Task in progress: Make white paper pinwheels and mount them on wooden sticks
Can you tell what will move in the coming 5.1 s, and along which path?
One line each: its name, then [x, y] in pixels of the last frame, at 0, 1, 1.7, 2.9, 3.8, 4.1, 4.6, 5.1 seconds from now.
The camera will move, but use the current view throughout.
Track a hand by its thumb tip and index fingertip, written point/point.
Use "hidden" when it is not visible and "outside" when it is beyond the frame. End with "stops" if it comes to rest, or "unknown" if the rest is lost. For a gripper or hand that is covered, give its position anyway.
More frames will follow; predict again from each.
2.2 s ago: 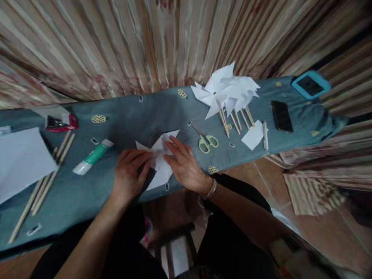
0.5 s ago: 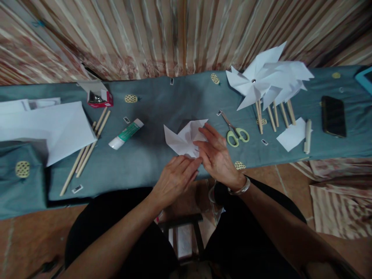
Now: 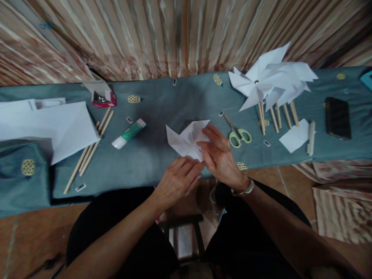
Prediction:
right hand: [204, 150]/[193, 147] [203, 152]/[200, 154] [201, 151]/[200, 153] [200, 151]/[200, 152] [200, 153]/[196, 152] [201, 153]/[194, 152] [200, 154]/[189, 149] [200, 155]/[186, 147]

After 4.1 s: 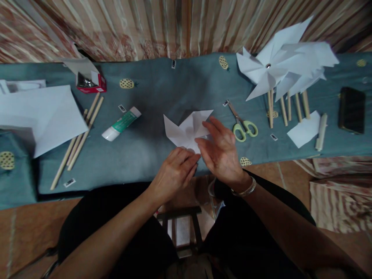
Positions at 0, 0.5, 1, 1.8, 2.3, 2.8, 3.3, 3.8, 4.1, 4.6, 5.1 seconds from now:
white paper pinwheel: [190, 136] [190, 135] [190, 136] [190, 136] [190, 139] [190, 139] [191, 139] [195, 140] [196, 141] [197, 140] [207, 139]
left hand: [197, 165]/[203, 158] [197, 165]/[202, 157] [197, 165]/[203, 158] [193, 160]/[201, 151] [157, 131]/[164, 128] [178, 135]/[184, 131] [193, 143]/[187, 133] [200, 142]/[192, 133] [201, 143]/[193, 136] [199, 142]/[192, 133] [207, 141]/[200, 132]
right hand: [201, 147]/[195, 145] [200, 147]/[189, 142] [201, 148]/[185, 139] [201, 154]/[188, 142] [200, 144]/[190, 144] [200, 144]/[189, 144] [188, 168]/[188, 141] [198, 174]/[194, 143] [200, 171]/[194, 144] [200, 170]/[196, 146] [219, 142]/[216, 124]

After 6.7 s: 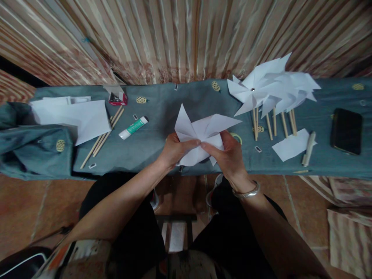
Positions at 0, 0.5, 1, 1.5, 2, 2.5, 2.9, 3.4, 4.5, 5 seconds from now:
white paper pinwheel: [201, 139] [201, 141] [200, 141] [200, 143] [198, 144] [201, 148] [201, 148] [202, 152] [196, 147] [195, 147]
left hand: [201, 142]/[198, 135] [201, 143]/[198, 136] [201, 144]/[197, 136] [201, 145]/[198, 138] [199, 147]/[196, 140] [204, 153]/[200, 144] [203, 153]/[200, 144] [201, 157]/[199, 147] [198, 150]/[195, 140] [196, 150]/[193, 141]
right hand: [202, 144]/[207, 134] [201, 145]/[207, 133] [200, 146]/[207, 135] [199, 146]/[205, 138] [197, 147]/[203, 136] [201, 147]/[203, 138] [201, 145]/[203, 140] [205, 143]/[213, 127] [195, 151]/[200, 138] [195, 151]/[200, 141]

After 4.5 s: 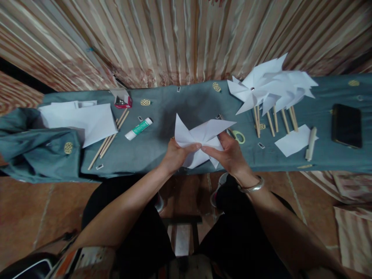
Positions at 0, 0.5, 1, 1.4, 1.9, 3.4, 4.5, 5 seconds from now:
white paper pinwheel: [201, 143] [200, 144] [188, 143] [167, 140] [122, 123] [71, 116] [160, 120] [166, 123]
left hand: [204, 145]/[200, 137] [202, 146]/[198, 138] [188, 146]/[187, 140] [164, 142]/[165, 136] [118, 124]/[121, 119] [73, 117]/[61, 110] [161, 120]/[159, 117] [165, 123]/[164, 120]
right hand: [201, 147]/[205, 136] [200, 147]/[204, 138] [187, 146]/[192, 134] [194, 125]/[199, 122] [146, 120]/[151, 120] [119, 90]/[119, 94] [192, 136]/[190, 137] [192, 140]/[190, 141]

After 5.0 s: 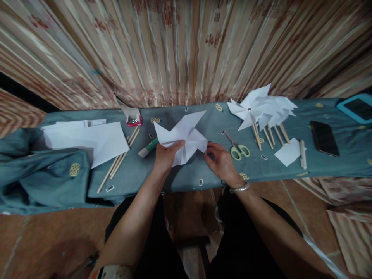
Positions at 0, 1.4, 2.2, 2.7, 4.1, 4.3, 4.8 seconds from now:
white paper pinwheel: [184, 140] [203, 142] [202, 138] [206, 139] [203, 143] stops
left hand: [186, 141]/[181, 137] [204, 143]/[201, 140] [204, 140]/[199, 137] [209, 141]/[203, 138] [207, 145]/[200, 138] [205, 145]/[199, 139] [207, 147]/[201, 141]
right hand: [205, 155]/[204, 156] [210, 155]/[208, 155] [211, 150]/[207, 150] [214, 150]/[211, 149] [211, 159]/[205, 144] [210, 160]/[204, 145] [215, 154]/[213, 157]

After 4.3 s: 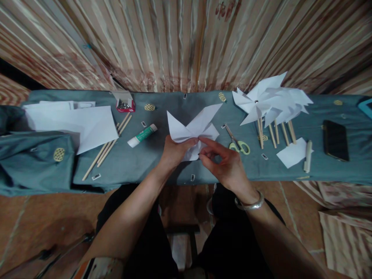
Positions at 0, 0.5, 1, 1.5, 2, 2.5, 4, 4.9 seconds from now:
white paper pinwheel: [196, 136] [198, 138] [200, 142] [200, 143] [200, 144] [201, 144] [203, 147] [204, 146]
metal thumbtack: [199, 155] [204, 148] [204, 147] [203, 147] [204, 148] [204, 148] [208, 151] [205, 149]
left hand: [199, 140]/[193, 132] [201, 141]/[195, 134] [202, 146]/[197, 144] [202, 148]/[196, 147] [203, 148]/[198, 146] [204, 150]/[199, 147] [208, 153]/[201, 144] [206, 149]/[202, 140]
right hand: [203, 156]/[198, 139] [209, 151]/[206, 153] [208, 150]/[205, 152] [207, 151]/[205, 151] [208, 152]/[206, 152] [208, 152]/[206, 152] [209, 153]/[209, 153] [231, 143]/[232, 137]

